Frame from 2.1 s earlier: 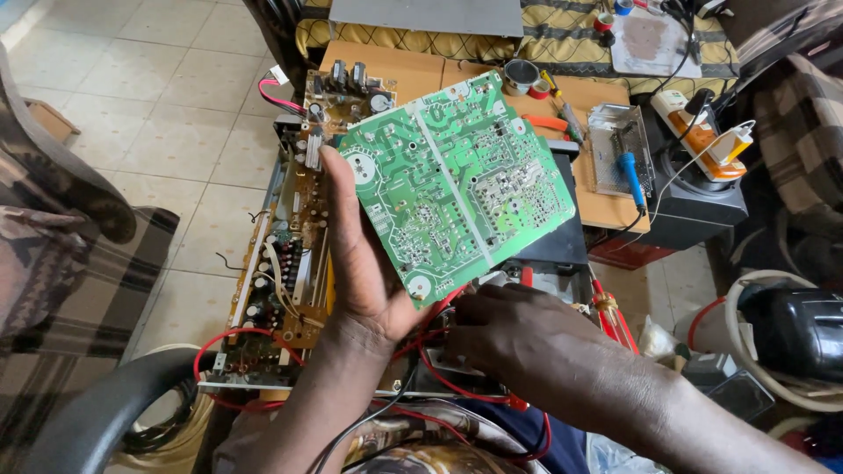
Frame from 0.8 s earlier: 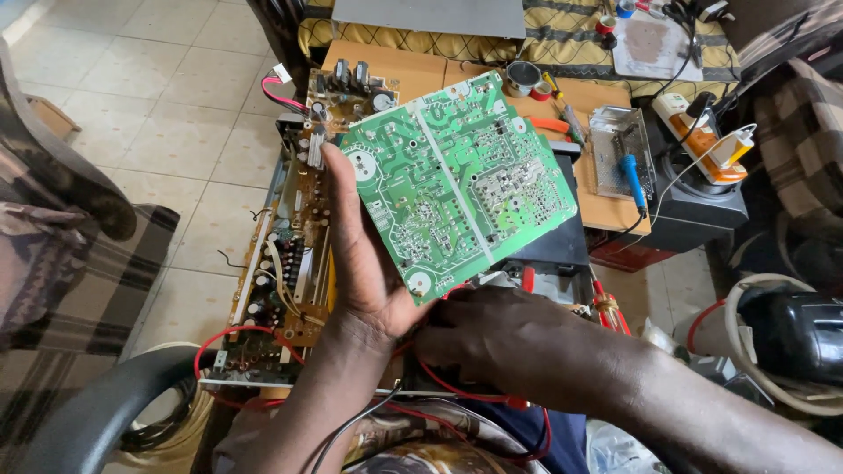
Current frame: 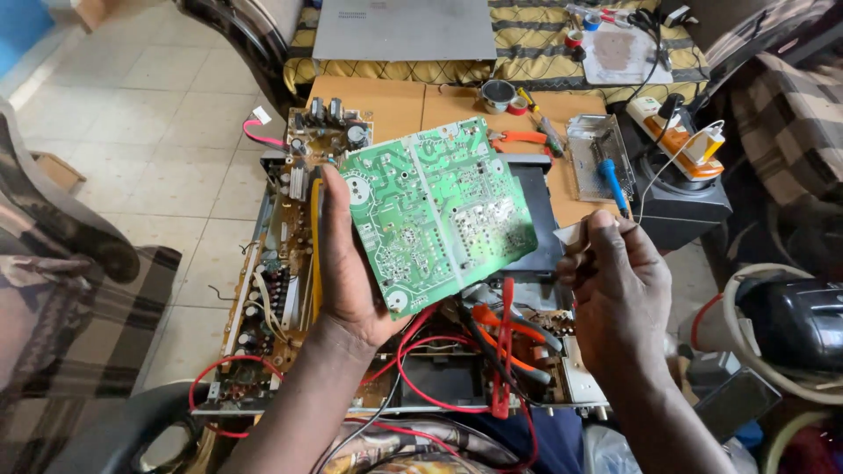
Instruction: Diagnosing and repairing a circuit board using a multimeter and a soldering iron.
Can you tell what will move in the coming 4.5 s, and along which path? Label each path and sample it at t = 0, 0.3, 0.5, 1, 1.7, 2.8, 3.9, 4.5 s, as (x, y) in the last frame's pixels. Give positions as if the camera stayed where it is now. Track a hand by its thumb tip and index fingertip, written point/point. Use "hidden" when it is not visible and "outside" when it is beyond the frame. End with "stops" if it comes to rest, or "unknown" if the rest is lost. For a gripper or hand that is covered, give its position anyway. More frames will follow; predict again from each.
green circuit board: (437, 215) (457, 208) (465, 219) (462, 237) (463, 239) (468, 240) (461, 220) (452, 207)
small flat metal blade: (574, 236) (577, 221) (558, 206) (505, 233) (502, 232) (500, 243) (608, 210) (571, 230)
left hand: (325, 175)/(409, 148) (382, 140)/(427, 138) (382, 151)/(417, 156) (380, 166)/(415, 173) (390, 165)/(424, 176) (408, 166)/(440, 175) (397, 157)/(427, 153) (372, 152)/(373, 133)
right hand: (603, 217)/(587, 239) (590, 216)/(590, 220) (572, 202)/(571, 206) (521, 228)/(516, 225) (522, 228)/(510, 232) (518, 238)/(508, 239) (603, 221)/(597, 221) (563, 247)/(563, 233)

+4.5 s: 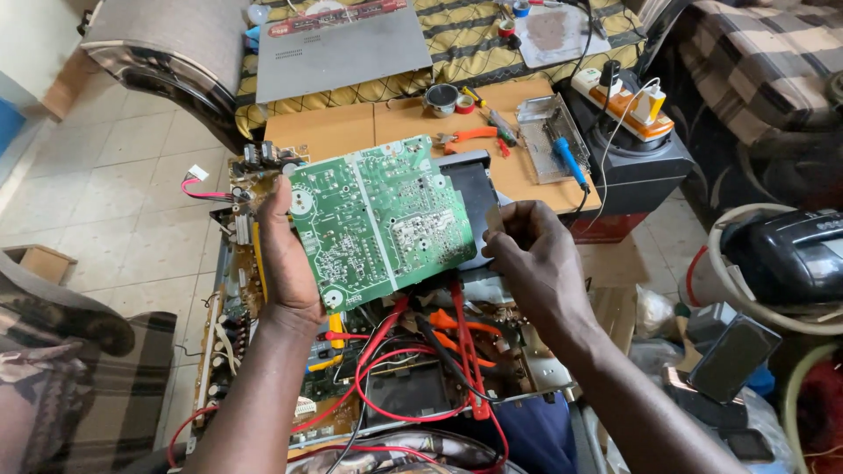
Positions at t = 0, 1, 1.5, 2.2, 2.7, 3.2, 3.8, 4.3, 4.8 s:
green circuit board: (379, 221) (366, 213) (364, 213) (370, 218) (406, 249) (395, 234) (391, 234) stops
red plastic brush: (468, 345) (478, 341) (431, 240) (497, 237) (409, 167) (370, 160) (366, 162) stops
left hand: (280, 187)/(288, 167) (255, 200)/(257, 178) (263, 198)/(269, 179) (242, 214)/(264, 199) (280, 207)/(307, 191) (293, 205)/(307, 189) (292, 207)/(299, 186) (292, 207)/(301, 188) (286, 210)/(297, 190)
right hand: (489, 238)/(491, 223) (452, 320)/(485, 322) (425, 268)/(440, 269) (485, 217)/(487, 224) (442, 245)/(439, 235) (507, 216)/(501, 188) (474, 228)/(482, 225) (472, 230)/(476, 233) (466, 234)/(472, 236)

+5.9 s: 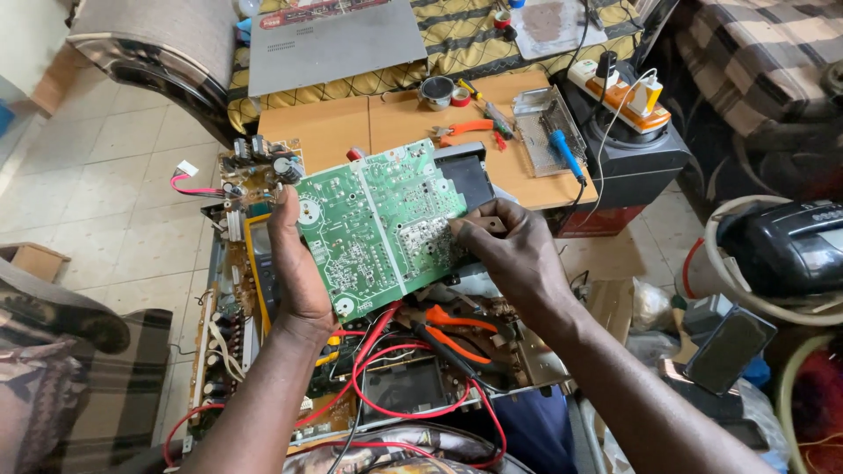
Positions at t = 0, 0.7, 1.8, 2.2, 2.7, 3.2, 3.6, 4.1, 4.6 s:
small flat metal blade: (479, 225) (479, 226) (488, 209) stops
right hand: (456, 227)/(464, 231) (455, 226)/(461, 229) (471, 213)/(470, 210) (478, 213)/(472, 212) (471, 212)/(466, 211) (469, 212)/(462, 211) (468, 212)/(461, 213) (471, 213)/(465, 215) (476, 210)/(471, 210)

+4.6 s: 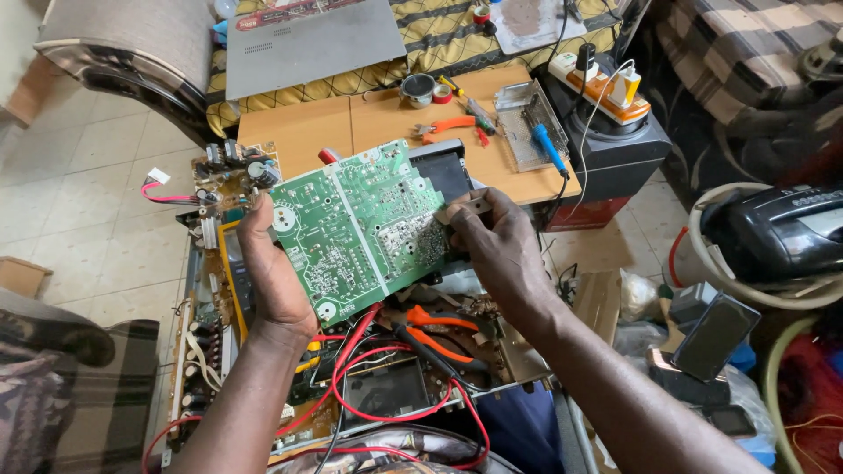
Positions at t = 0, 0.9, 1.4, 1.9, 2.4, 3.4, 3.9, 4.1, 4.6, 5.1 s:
small flat metal blade: (462, 209) (469, 210) (458, 211) (453, 212) (454, 213) (450, 212) (440, 213) (446, 202) stops
left hand: (247, 213)/(268, 202) (248, 203)/(257, 186) (251, 203)/(256, 187) (254, 203)/(258, 187) (252, 202)/(258, 188) (255, 204)/(260, 188) (254, 201)/(258, 186) (256, 201)/(260, 189) (254, 201)/(255, 188) (258, 194)/(264, 180)
right hand: (452, 207)/(448, 208) (470, 204)/(465, 207) (453, 211)/(451, 212) (446, 210)/(442, 209) (447, 208)/(441, 209) (454, 205)/(445, 205) (442, 207)/(428, 206) (453, 195)/(439, 193) (454, 199)/(444, 191) (458, 192)/(450, 190)

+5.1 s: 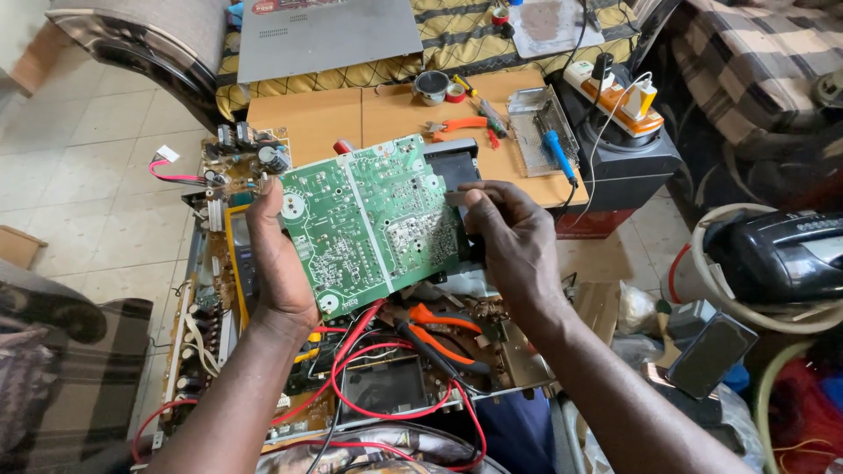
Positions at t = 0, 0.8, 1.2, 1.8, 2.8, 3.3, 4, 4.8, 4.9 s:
small flat metal blade: (465, 198) (460, 216) (461, 221) (467, 210) (466, 213) (468, 220) (461, 216) (473, 213) (473, 210)
left hand: (274, 180)/(277, 166) (270, 188)/(273, 176) (274, 176)/(329, 165) (260, 194)/(276, 181) (255, 195)/(276, 184) (257, 195)/(283, 179) (257, 198)/(278, 184) (260, 195)/(288, 179) (264, 194)/(294, 179)
right hand: (475, 193)/(466, 190) (454, 212)/(444, 214) (454, 220)/(445, 220) (469, 209)/(455, 204) (463, 212)/(450, 207) (465, 218)/(451, 214) (461, 214)/(456, 210) (462, 211)/(453, 207) (459, 212)/(448, 207)

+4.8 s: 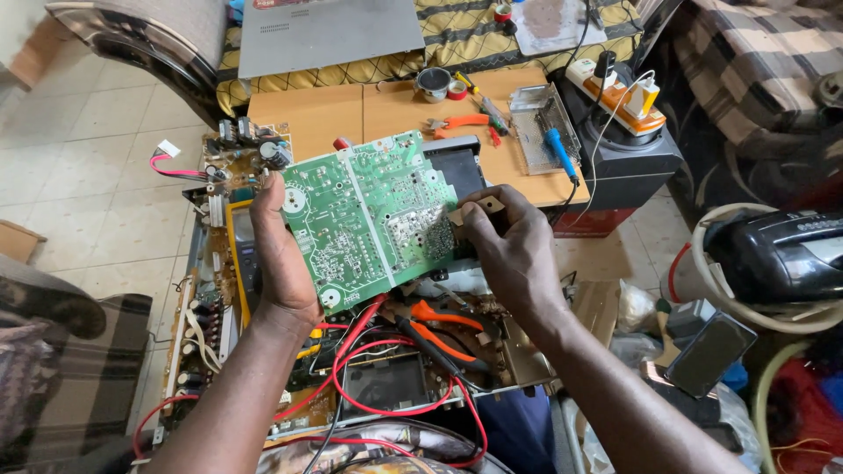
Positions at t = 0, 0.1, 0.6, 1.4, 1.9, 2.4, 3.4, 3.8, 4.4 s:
small flat metal blade: (476, 211) (475, 208) (475, 222) (477, 226) (477, 228) (494, 232) (483, 231) (483, 231) (468, 229)
left hand: (262, 192)/(289, 175) (266, 190)/(296, 175) (268, 189)/(280, 172) (278, 184)/(279, 166) (270, 189)/(282, 173) (272, 185)/(279, 166) (265, 190)/(275, 172) (262, 192)/(279, 174) (260, 194)/(276, 175)
right hand: (464, 209)/(455, 205) (461, 209)/(451, 204) (470, 207)/(472, 200) (473, 206)/(469, 192) (473, 200)/(472, 191) (469, 222)/(480, 216) (460, 223)/(472, 215) (460, 221)/(471, 213) (470, 206)/(483, 199)

